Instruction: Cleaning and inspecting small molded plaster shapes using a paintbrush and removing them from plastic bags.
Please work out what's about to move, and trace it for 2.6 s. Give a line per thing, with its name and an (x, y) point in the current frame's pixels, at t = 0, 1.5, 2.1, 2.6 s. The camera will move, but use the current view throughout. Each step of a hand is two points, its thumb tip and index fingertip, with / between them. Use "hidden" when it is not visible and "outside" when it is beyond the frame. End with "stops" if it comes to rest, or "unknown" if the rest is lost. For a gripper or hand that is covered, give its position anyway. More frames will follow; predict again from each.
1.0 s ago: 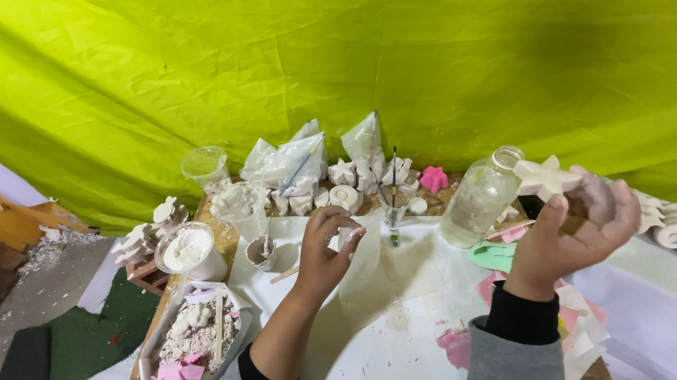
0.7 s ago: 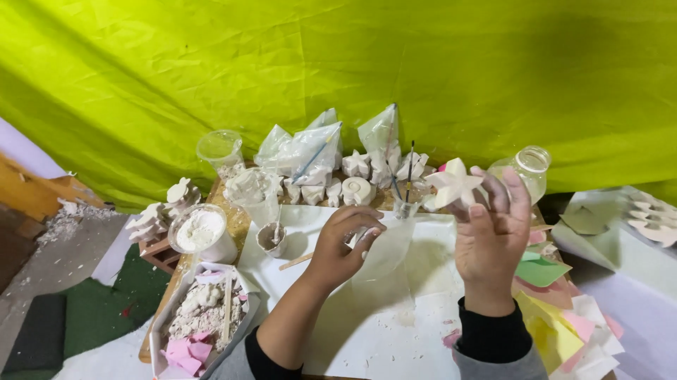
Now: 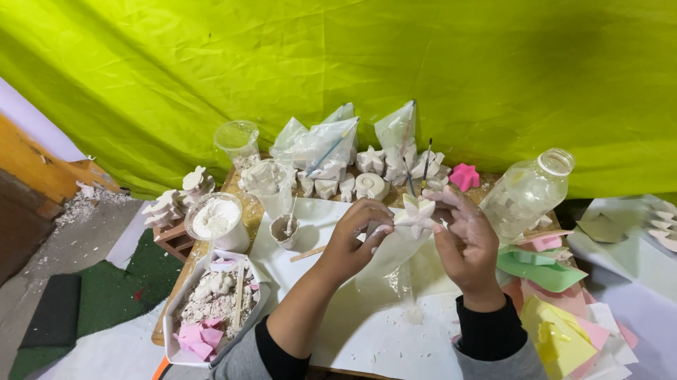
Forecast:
white plaster star: (415, 215) (381, 232) (386, 218) (386, 226)
clear plastic bag: (389, 260) (369, 274) (374, 271) (390, 281)
left hand: (391, 224)/(393, 226) (365, 201)/(366, 207) (372, 198)/(370, 207) (364, 196)/(364, 206)
right hand: (432, 227)/(448, 189) (395, 220)/(399, 207) (390, 221)/(394, 197) (404, 223)/(396, 212)

